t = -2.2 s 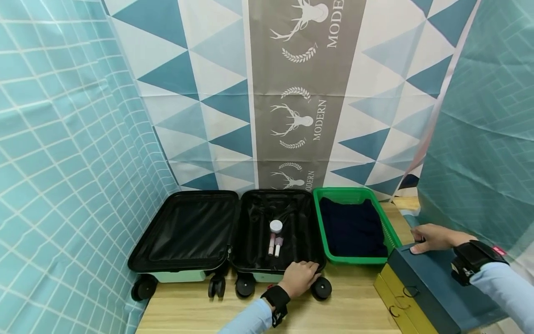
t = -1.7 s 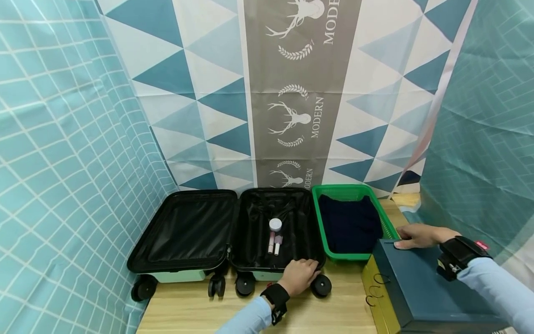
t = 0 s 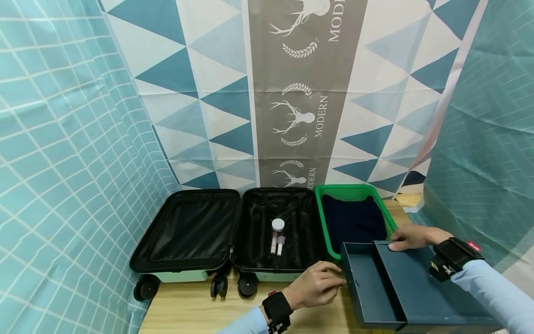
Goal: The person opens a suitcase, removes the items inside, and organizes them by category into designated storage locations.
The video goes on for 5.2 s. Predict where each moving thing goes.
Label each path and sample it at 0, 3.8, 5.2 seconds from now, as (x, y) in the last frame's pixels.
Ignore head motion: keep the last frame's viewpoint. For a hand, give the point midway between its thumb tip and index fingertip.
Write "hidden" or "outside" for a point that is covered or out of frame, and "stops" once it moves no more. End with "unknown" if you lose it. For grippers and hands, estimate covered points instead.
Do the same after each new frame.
purple nail polish bottle with white cap: (280, 245) hidden (373, 299)
left hand: (340, 288) (298, 243) (375, 289)

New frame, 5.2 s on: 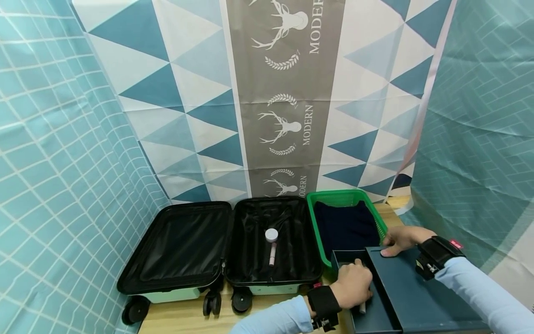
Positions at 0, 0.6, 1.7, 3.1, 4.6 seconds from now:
blue drawer: (367, 299) (367, 299) (366, 290) (379, 289) (378, 290)
left hand: (367, 294) (370, 280) (349, 286) (372, 288) (277, 256)

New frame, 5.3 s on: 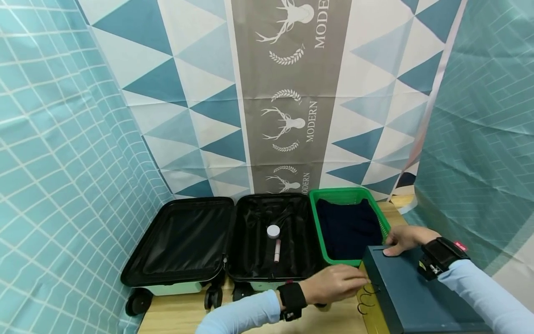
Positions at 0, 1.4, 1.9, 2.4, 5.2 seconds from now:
yellow drawer with loop pull: (374, 302) (374, 302) (374, 302) (371, 302) (360, 299)
left hand: (361, 287) (359, 295) (364, 310) (361, 315) (295, 251)
right hand: (390, 253) (391, 252) (391, 253) (387, 257) (374, 256)

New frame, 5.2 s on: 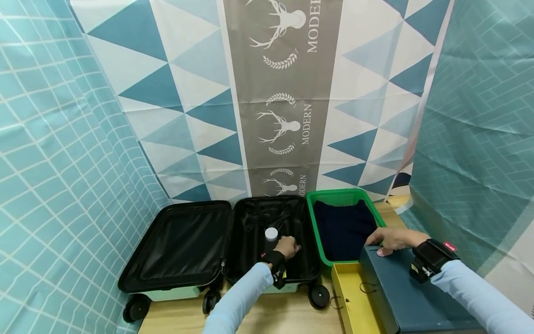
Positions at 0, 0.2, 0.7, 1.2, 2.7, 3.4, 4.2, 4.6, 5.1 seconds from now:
yellow drawer with loop pull: (357, 299) (357, 299) (357, 299) (357, 299) (359, 299) (369, 300) stops
pink lip gloss tube: hidden (306, 243) (320, 249) (346, 282) (348, 284) hidden hidden hidden hidden
left hand: (293, 253) (299, 246) (312, 257) (342, 296) (341, 298) (366, 299) (354, 306) (357, 320) (356, 325)

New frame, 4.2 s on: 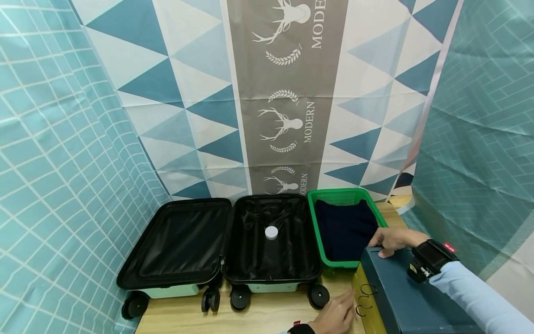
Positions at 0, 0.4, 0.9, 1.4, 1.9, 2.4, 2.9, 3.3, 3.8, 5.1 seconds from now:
yellow drawer with loop pull: (364, 312) (364, 312) (363, 311) (356, 306) (350, 306) stops
left hand: (354, 307) (357, 321) (356, 326) (339, 329) (330, 329) (334, 286) (286, 235) (271, 238) (273, 242) (281, 237)

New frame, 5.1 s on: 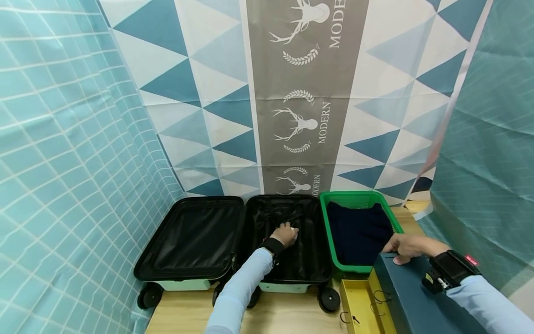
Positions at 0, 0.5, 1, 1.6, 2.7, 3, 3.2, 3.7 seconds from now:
yellow drawer with loop pull: (361, 309) (361, 309) (361, 309) (361, 309) (361, 309) (365, 309) (366, 308) (375, 312)
small round white jar: (294, 233) (326, 245) (360, 298) (367, 316) (371, 320) stops
left hand: (293, 238) (328, 248) (360, 302) (367, 323) (361, 311) (359, 305) (360, 303) (366, 298)

